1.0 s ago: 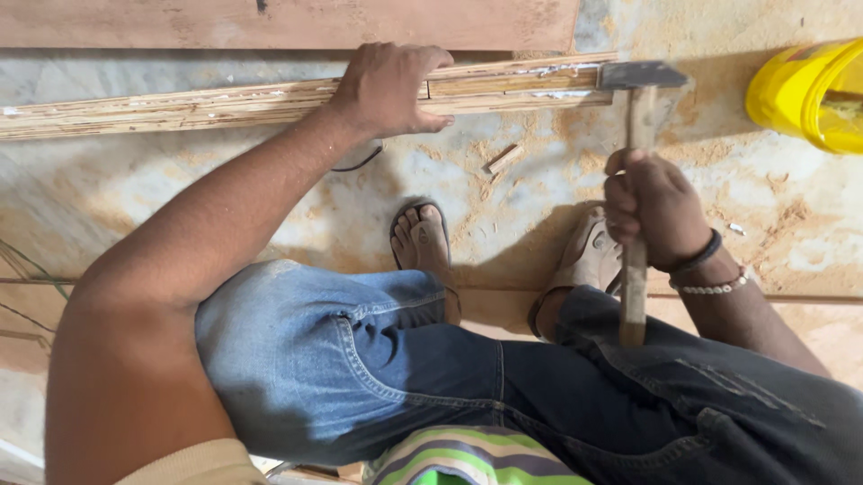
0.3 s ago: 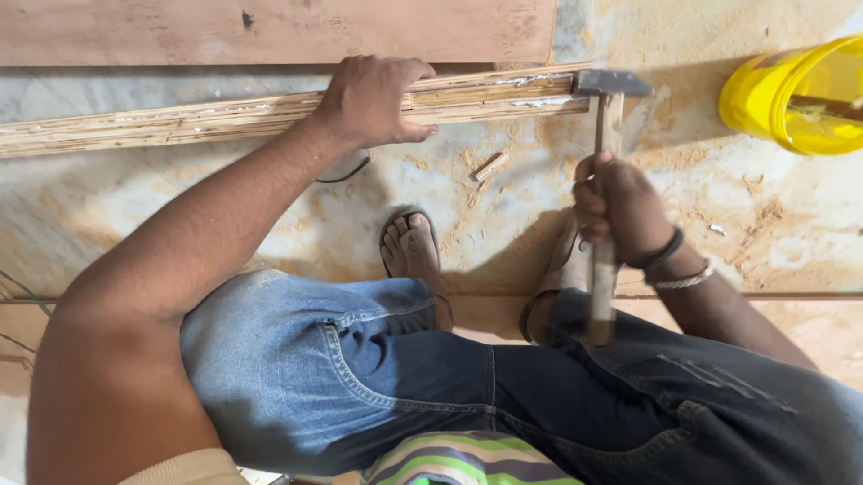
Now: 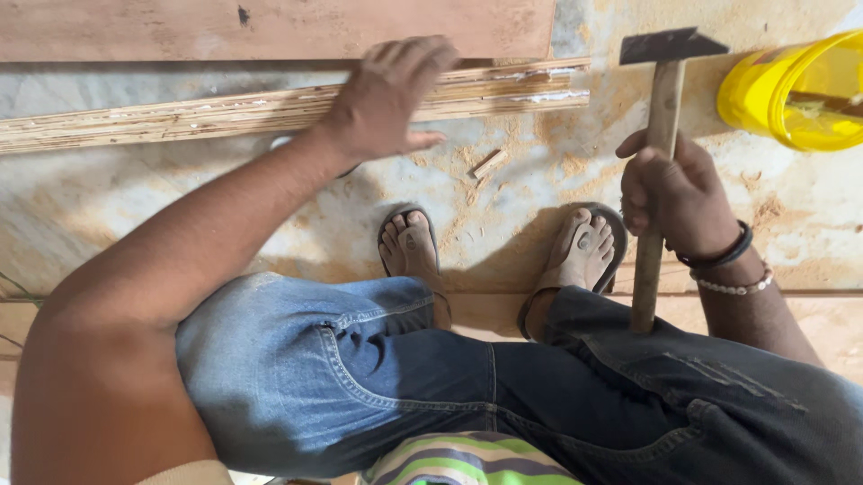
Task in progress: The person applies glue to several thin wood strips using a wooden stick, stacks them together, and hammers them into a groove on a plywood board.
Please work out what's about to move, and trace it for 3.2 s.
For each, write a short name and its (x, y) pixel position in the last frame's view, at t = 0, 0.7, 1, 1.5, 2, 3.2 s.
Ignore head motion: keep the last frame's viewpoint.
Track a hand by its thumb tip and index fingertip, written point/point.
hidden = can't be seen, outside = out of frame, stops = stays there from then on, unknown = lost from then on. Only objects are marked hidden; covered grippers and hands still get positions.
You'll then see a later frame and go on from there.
hammer with wooden handle: (659, 151) (635, 162) (640, 157) (642, 156) (628, 153) (637, 201)
left hand: (440, 142)/(448, 58) (450, 150)/(489, 96) (453, 143)/(486, 96) (458, 134)/(488, 94) (450, 154)/(487, 99) (424, 127)/(404, 121)
right hand: (647, 152)/(624, 153) (617, 172)/(620, 151) (623, 170)/(622, 147) (619, 167)/(620, 147) (615, 170)/(626, 156) (610, 108)/(583, 100)

